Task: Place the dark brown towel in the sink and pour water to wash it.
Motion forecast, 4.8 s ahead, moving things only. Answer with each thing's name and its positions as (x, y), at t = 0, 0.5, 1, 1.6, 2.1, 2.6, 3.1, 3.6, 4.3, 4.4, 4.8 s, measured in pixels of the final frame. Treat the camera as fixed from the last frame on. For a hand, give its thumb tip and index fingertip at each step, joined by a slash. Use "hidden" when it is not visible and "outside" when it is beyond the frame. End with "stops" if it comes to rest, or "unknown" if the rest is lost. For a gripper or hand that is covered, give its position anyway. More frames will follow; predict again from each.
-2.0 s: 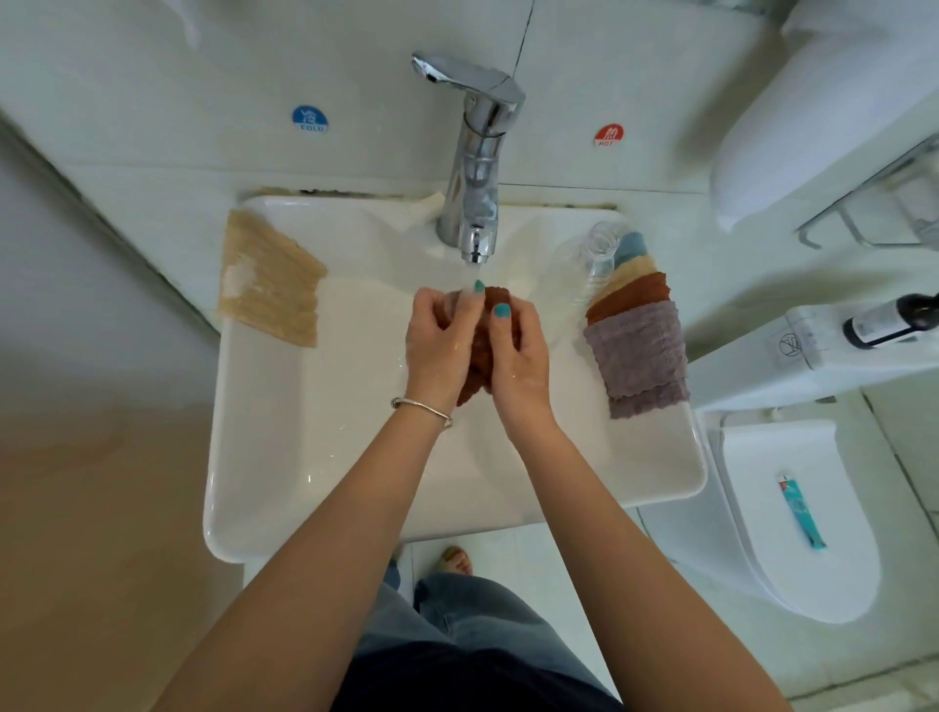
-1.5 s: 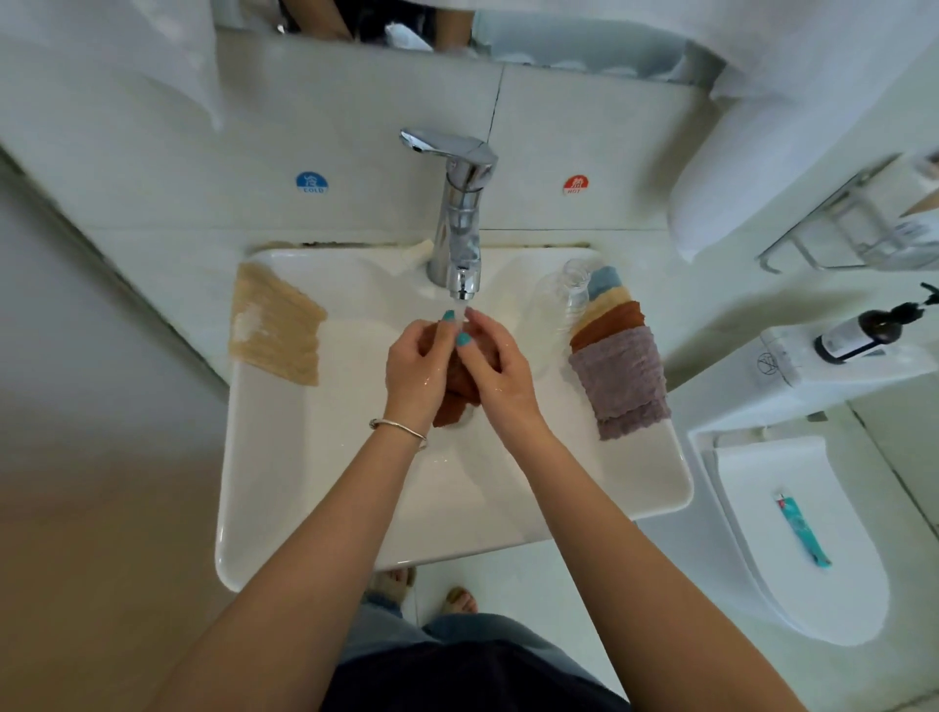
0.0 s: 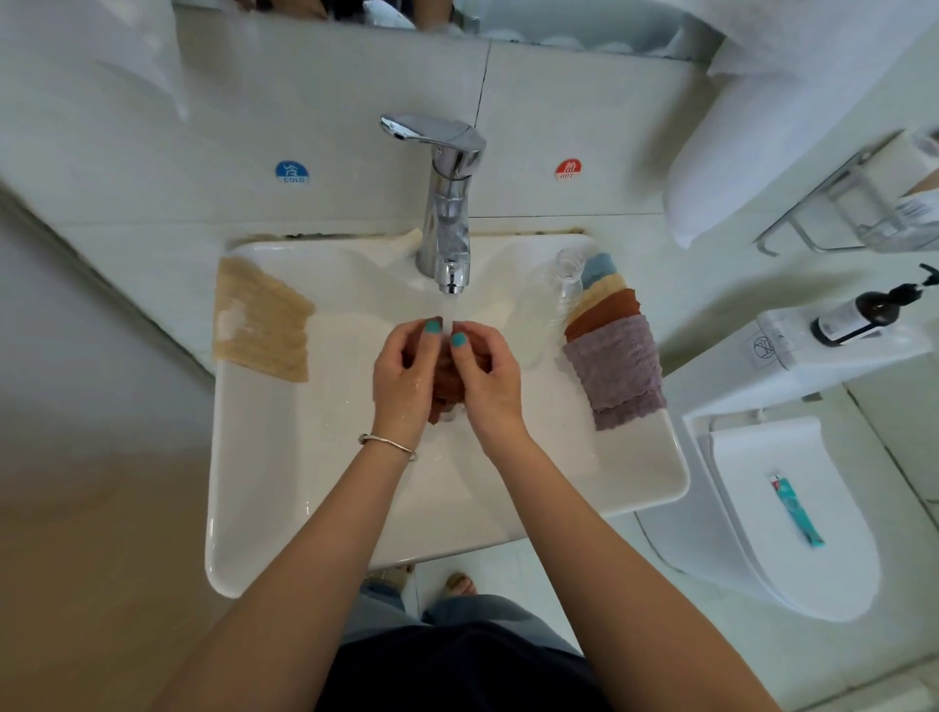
dark brown towel: (446, 376) (448, 377) (450, 378) (458, 366) (444, 358) (446, 361) (447, 365) (431, 322) (450, 349) (418, 332) (432, 340)
left hand: (434, 323)/(436, 326) (433, 299)/(434, 332) (435, 300)/(437, 341) (455, 326)/(445, 322) (423, 311)/(440, 328) (426, 299)/(439, 335) (442, 309)/(451, 334) (412, 307)/(429, 312) (441, 304)/(445, 317) (434, 298)/(437, 325) (427, 291)/(431, 341)
right hand: (454, 341)/(453, 331) (447, 308)/(448, 325) (465, 303)/(454, 341) (458, 331)/(457, 321) (459, 324)/(455, 313) (442, 310)/(441, 343) (461, 316)/(448, 343) (448, 335)/(450, 331) (455, 305)/(447, 313) (444, 303)/(445, 317) (444, 292)/(450, 343)

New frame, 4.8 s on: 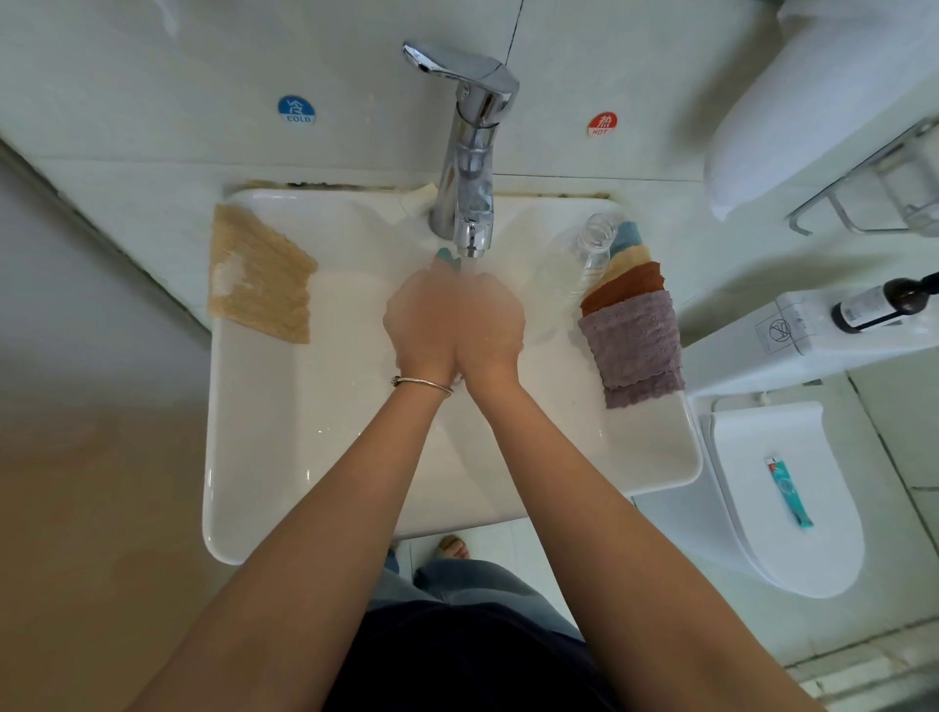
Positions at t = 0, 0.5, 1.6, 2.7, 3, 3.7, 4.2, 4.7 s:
dark brown towel: (445, 307) (463, 319) (418, 316) hidden hidden (553, 208) outside outside
left hand: (442, 254)/(445, 309) (451, 270)/(456, 296) (402, 269)/(407, 273) (402, 293)/(396, 339) (416, 303)/(405, 347) (559, 167)/(534, 143) outside outside
right hand: (461, 256)/(465, 312) (465, 279)/(471, 299) (436, 279)/(443, 244) (428, 303)/(424, 353) (438, 317)/(437, 357) (588, 181)/(622, 177) outside unknown

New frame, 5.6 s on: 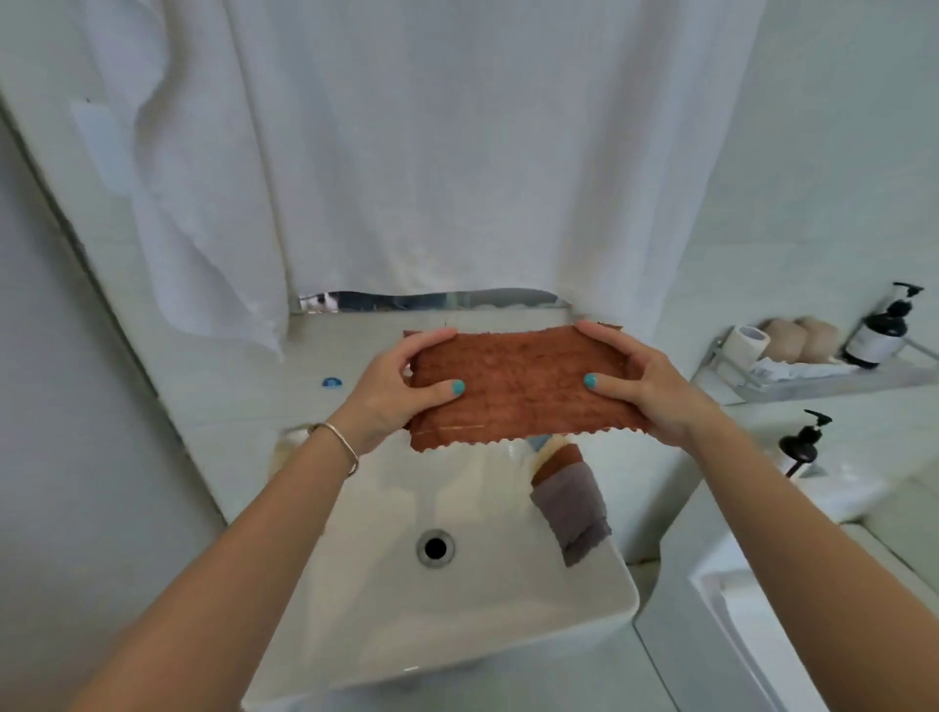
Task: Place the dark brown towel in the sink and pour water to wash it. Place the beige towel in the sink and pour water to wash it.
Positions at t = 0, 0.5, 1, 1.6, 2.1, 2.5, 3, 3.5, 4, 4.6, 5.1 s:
dark brown towel: (521, 386) (617, 540) (597, 527) (553, 503) stops
beige towel: (283, 452) (283, 452) (283, 452) (283, 452) (294, 490) (286, 489) (398, 554) (440, 567) (441, 547) stops
clear plastic bottle: (505, 462) (505, 462) (505, 462) (505, 462) (505, 462) (505, 462) (505, 462) (505, 462) (505, 462) (512, 482) (515, 523)
left hand: (464, 385)/(457, 333) (568, 549)/(551, 497) (562, 539)/(548, 494) (333, 516)/(327, 462) (285, 467)/(285, 440) (281, 469)/(267, 472) (387, 528)/(387, 512) (427, 587)/(423, 528) (430, 580)/(408, 532) (423, 582)/(407, 538) (424, 589)/(406, 538)
right hand: (583, 379)/(576, 327) (665, 534)/(644, 489) (633, 529)/(615, 494) (394, 521)/(384, 487) (303, 482)/(305, 455) (298, 486)/(309, 472) (437, 536)/(443, 521) (464, 603)/(472, 544) (482, 501)/(538, 490) (483, 506)/(517, 474) (513, 566)/(516, 503)

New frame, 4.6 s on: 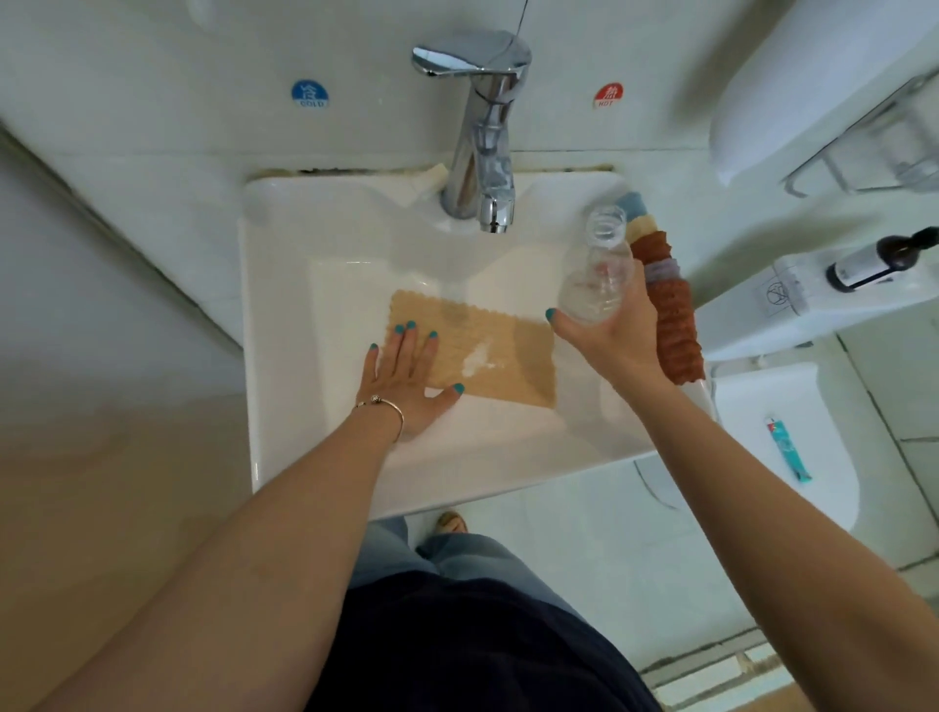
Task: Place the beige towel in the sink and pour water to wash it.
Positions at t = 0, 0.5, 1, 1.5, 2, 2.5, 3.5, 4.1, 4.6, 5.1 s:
clear plastic bottle: (596, 282) (598, 338) (599, 346) (603, 345) (603, 348) (609, 342) (615, 274) (576, 250) (573, 254) (561, 272)
right hand: (551, 310)/(600, 270) (587, 386)/(598, 310) (599, 399)/(596, 319) (609, 397)/(601, 318) (612, 402)/(603, 318) (617, 397)/(608, 314) (572, 317)/(606, 237) (532, 272)/(580, 229) (534, 292)/(578, 257) (526, 339)/(564, 306)

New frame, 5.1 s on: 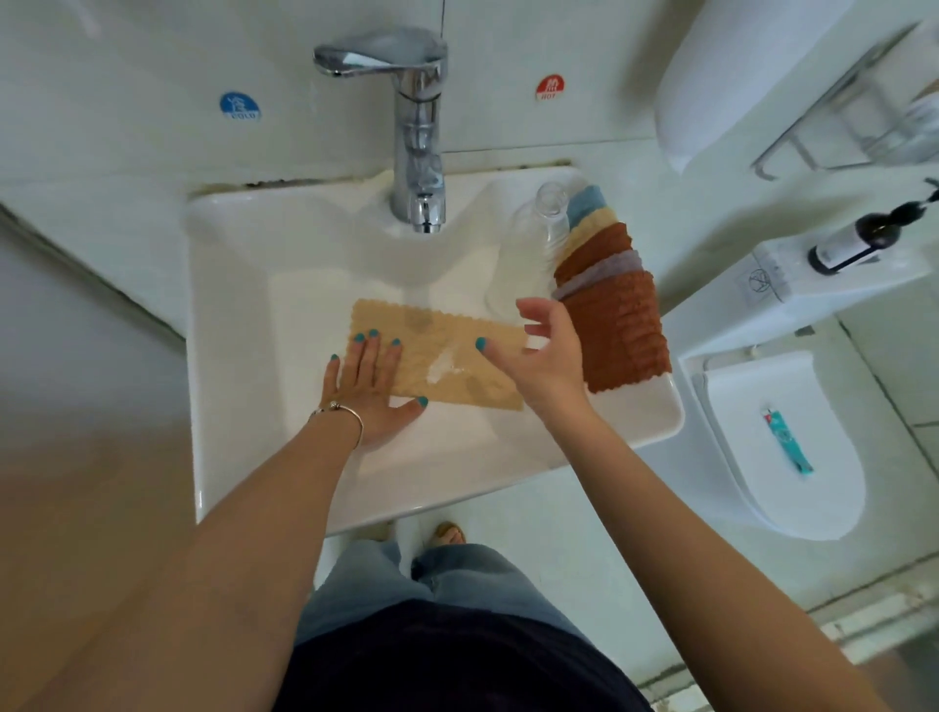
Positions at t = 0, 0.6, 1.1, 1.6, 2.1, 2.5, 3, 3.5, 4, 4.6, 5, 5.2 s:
beige towel: (437, 355) (443, 356) (442, 356) (441, 356) (441, 356) (440, 357) (443, 354) (399, 373) (458, 397) (385, 358) (430, 352) (449, 368)
chrome faucet handle: (381, 54) (365, 61) (354, 57) (367, 48) (369, 43) (379, 45) (407, 47) stops
left hand: (422, 398)/(394, 341) (404, 406)/(395, 340) (401, 405)/(394, 338) (399, 405)/(394, 338) (399, 405)/(395, 337) (399, 407)/(394, 339) (413, 371)/(397, 323) (372, 405)/(352, 347) (419, 418)/(399, 355) (338, 379)/(318, 316) (379, 366)/(368, 310) (404, 392)/(388, 321)
right hand: (480, 339)/(519, 303) (336, 144)/(296, 63) (301, 104)/(297, 76) (330, 95)/(320, 57) (329, 89)/(322, 51) (327, 81)/(317, 20) (447, 291)/(458, 257) (433, 393)/(454, 332) (503, 417)/(518, 354) (429, 375)/(450, 320) (470, 378)/(497, 323) (492, 397)/(516, 337)

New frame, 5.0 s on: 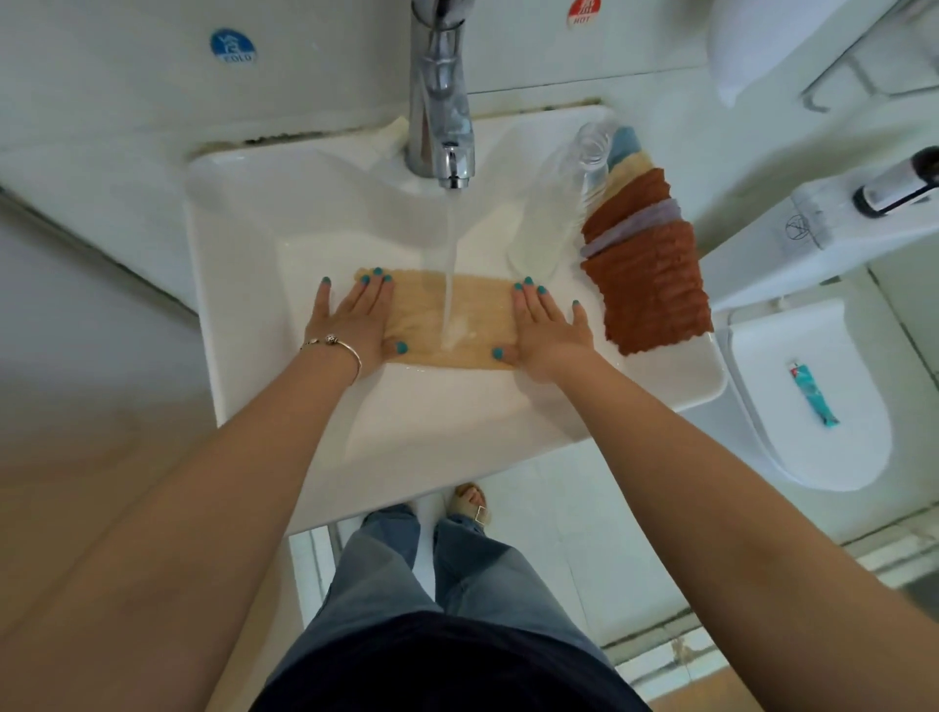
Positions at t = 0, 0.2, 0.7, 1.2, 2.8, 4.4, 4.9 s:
beige towel: (452, 320) (473, 336) (465, 353) (468, 353) (460, 305) hidden hidden
left hand: (400, 336)/(385, 278) (428, 363)/(407, 289) (431, 384)/(403, 305) (432, 382)/(402, 302) (412, 259)/(422, 294) (473, 242)/(502, 272) unknown
right hand: (495, 346)/(521, 286) (518, 365)/(542, 301) (482, 329)/(514, 274) (344, 72)/outside (490, 273)/(490, 283) (474, 244)/(490, 295) (537, 230)/(532, 270)

